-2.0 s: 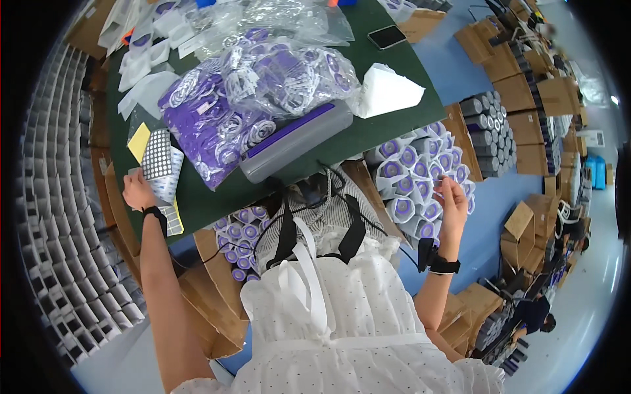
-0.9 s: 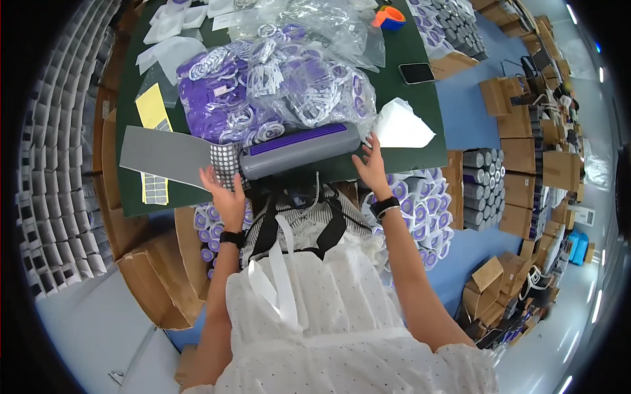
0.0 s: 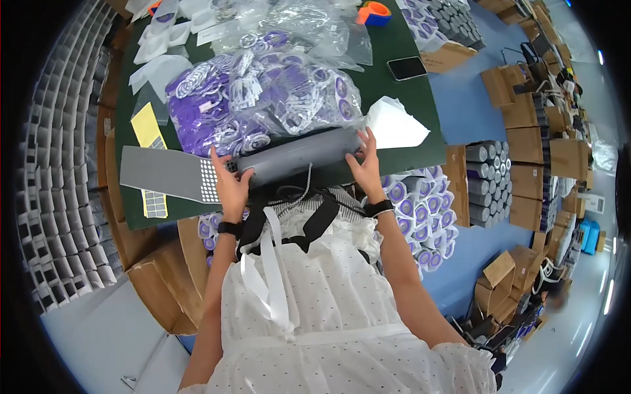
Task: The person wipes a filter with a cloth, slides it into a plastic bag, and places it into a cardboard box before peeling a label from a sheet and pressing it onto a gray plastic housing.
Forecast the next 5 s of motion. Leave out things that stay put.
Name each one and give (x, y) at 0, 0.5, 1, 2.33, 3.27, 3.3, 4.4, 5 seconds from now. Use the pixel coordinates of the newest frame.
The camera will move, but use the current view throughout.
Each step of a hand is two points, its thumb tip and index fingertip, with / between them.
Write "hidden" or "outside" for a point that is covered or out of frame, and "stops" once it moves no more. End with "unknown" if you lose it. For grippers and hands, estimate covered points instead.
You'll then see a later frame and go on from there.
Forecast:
left hand: (251, 172)/(212, 148) (245, 163)/(227, 148) (246, 164)/(228, 147) (240, 167)/(230, 157) (244, 167)/(236, 154) (244, 168)/(236, 154) (240, 162)/(230, 156) (253, 182)/(244, 169)
right hand: (347, 157)/(368, 127) (344, 151)/(358, 123) (341, 149)/(352, 128) (345, 154)/(353, 143) (345, 154)/(351, 142) (345, 154)/(351, 142) (348, 142)/(356, 149) (347, 143)/(355, 152)

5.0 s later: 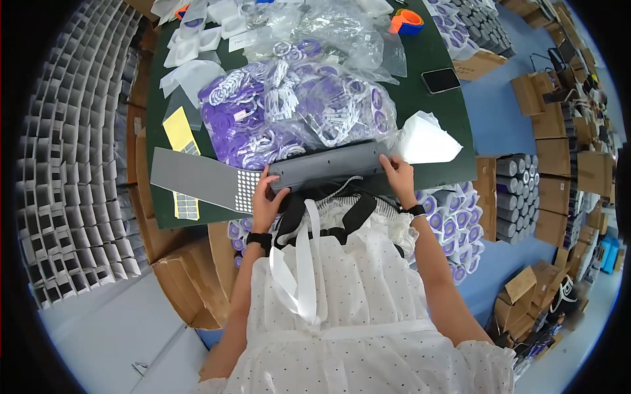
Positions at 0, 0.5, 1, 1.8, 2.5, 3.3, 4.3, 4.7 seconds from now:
left hand: (287, 191)/(278, 178) (285, 192)/(276, 179) (272, 186)/(259, 174) (269, 177)/(271, 175) (283, 202)/(272, 179) (278, 204)/(278, 184) (269, 164)/(260, 155) (207, 209)/(198, 216)
right hand: (382, 156)/(389, 165) (382, 156)/(390, 166) (381, 162)/(386, 161) (383, 155)/(390, 147) (383, 180)/(392, 157) (390, 165)/(387, 161) (368, 159)/(369, 149) (373, 160)/(373, 154)

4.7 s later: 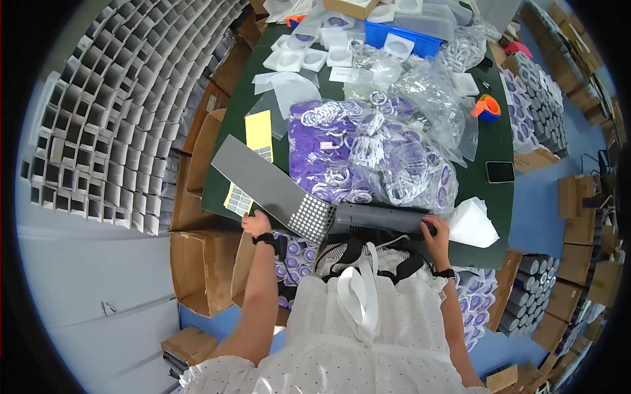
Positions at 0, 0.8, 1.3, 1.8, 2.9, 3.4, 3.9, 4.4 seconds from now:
gray cylindrical housing with purple trim: (381, 222) (388, 224) (382, 223) (393, 219) stops
yellow backing sheet with a few labels: (259, 137) (270, 132) (265, 131) (402, 159) (395, 221) (389, 224) (372, 175) (311, 165)
small silver label: hidden hidden hidden hidden (393, 212) (402, 215) (412, 200) (391, 214)
left hand: (258, 208)/(246, 209) (284, 159)/(270, 147) (274, 153)/(270, 147) (373, 162)/(369, 158) (396, 215)/(388, 211) (398, 222)/(400, 205) (367, 188)/(366, 180) (327, 196)/(320, 181)
right hand: (425, 225)/(427, 220) (428, 226)/(431, 224) (425, 222)/(426, 221) (414, 197)/(417, 190) (409, 223)/(413, 219) (412, 224)/(415, 215) (409, 228)/(412, 226) (401, 214)/(402, 212)

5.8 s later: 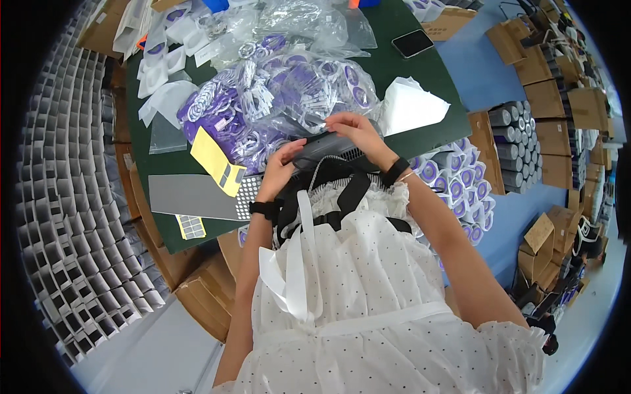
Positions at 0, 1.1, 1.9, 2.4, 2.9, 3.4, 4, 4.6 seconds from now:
small silver label: (317, 137) (331, 180) (331, 150) stops
left hand: (295, 165)/(305, 142) (316, 180)/(317, 186) (315, 165)/(302, 147) (323, 168)/(304, 147) unknown
right hand: (335, 126)/(328, 122) (344, 183)/(336, 159) (341, 147)/(337, 134) (337, 147)/(331, 131) (336, 147)/(330, 131) (335, 149)/(331, 135) (336, 155)/(334, 135) (352, 163)/(351, 131)

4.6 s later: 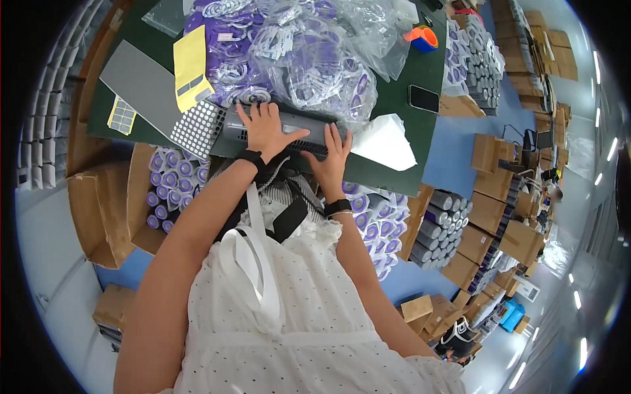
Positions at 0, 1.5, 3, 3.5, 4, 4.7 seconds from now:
gray cylindrical housing with purple trim: (286, 130) (339, 126) hidden hidden (341, 232) (341, 232)
translucent white plastic bag: hidden hidden (368, 133) (448, 170) (386, 254) (393, 225)
left hand: (304, 132)/(270, 106) (347, 161)/(349, 100) (259, 79)/(269, 49) (360, 161)/(386, 126) (357, 195)/(374, 183) (365, 227)/(384, 219)
right hand: (306, 153)/(327, 126) (354, 129)/(367, 122) (385, 139)/(387, 136) (495, 206)/(488, 205) (426, 288)/(404, 293) (381, 259)/(384, 255)

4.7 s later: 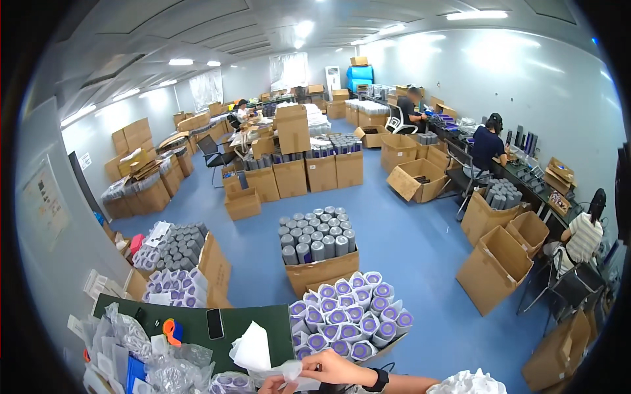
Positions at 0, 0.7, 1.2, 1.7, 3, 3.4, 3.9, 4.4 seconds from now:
gray cylindrical housing with purple trim: (314, 385) (314, 385) (314, 385) (314, 385) outside outside outside outside
translucent white plastic bag: (280, 374) (274, 372) (233, 379) outside (291, 386) outside outside outside
left hand: (293, 385)/(284, 374) (272, 382)/(266, 375) (200, 386)/(216, 392) outside outside outside outside outside
right hand: (302, 377)/(301, 373) (295, 368)/(290, 367) (260, 380)/(263, 371) (252, 392)/(240, 389) outside/(275, 393) outside outside outside

